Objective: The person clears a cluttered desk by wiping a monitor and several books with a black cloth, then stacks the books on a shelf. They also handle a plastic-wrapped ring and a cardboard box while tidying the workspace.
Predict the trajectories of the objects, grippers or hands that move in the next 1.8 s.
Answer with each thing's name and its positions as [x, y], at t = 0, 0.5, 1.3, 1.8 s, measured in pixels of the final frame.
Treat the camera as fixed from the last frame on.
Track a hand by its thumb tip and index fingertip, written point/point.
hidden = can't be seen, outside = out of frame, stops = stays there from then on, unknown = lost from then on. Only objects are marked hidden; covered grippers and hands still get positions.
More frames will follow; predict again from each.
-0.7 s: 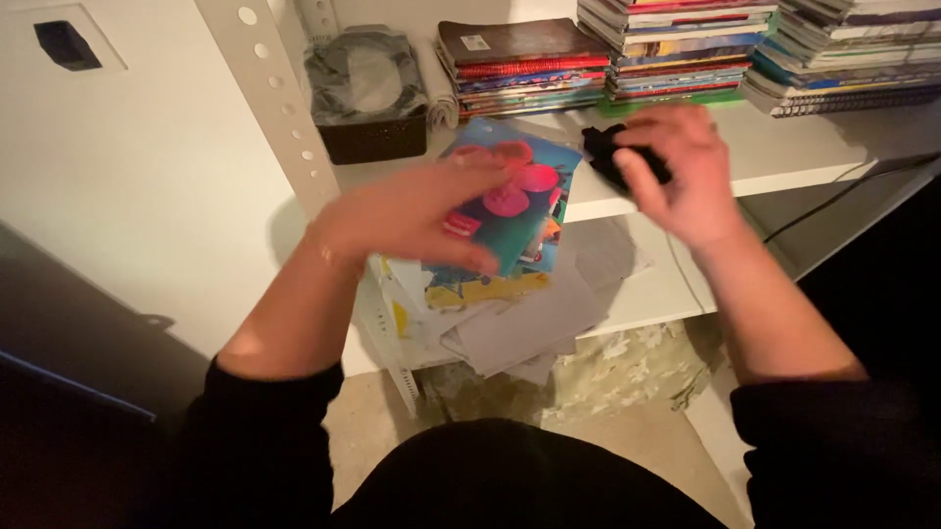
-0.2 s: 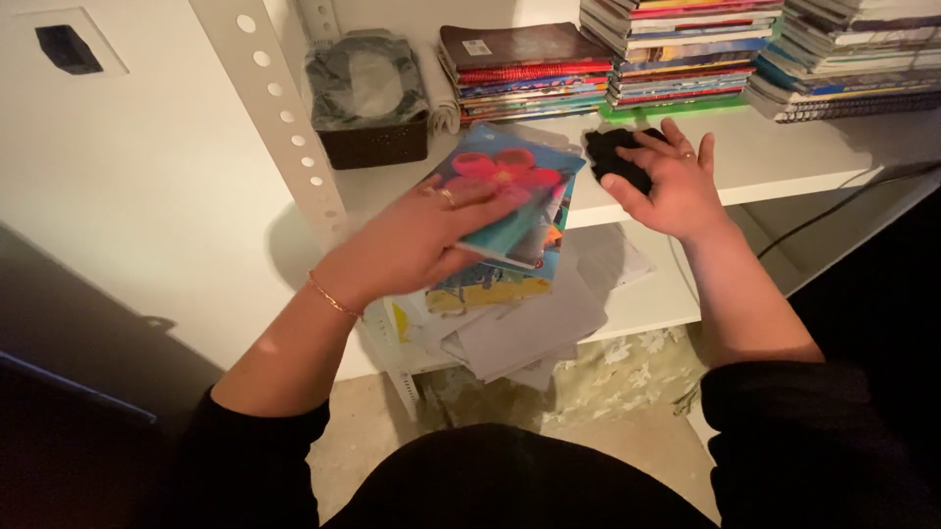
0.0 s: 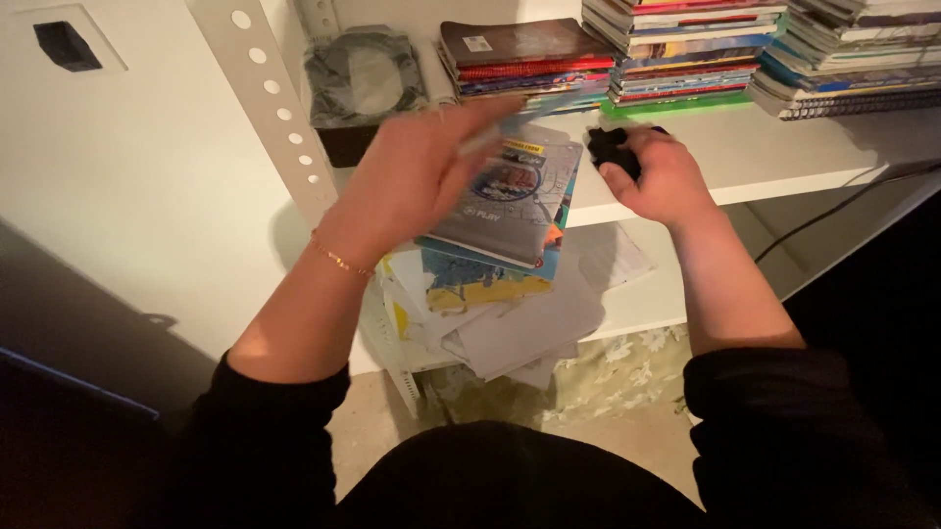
blue notebook with pink flower cover: [515, 118] [532, 133] [553, 147] [539, 150]
black cloth: [617, 151] [654, 118] [499, 108] [537, 91]
left hand: [490, 144]/[521, 104] [491, 133]/[488, 117] [455, 87]/[506, 113] [479, 113]/[492, 113]
right hand: [602, 170]/[617, 150] [661, 127]/[662, 91] [472, 145]/[467, 94] [512, 123]/[518, 70]

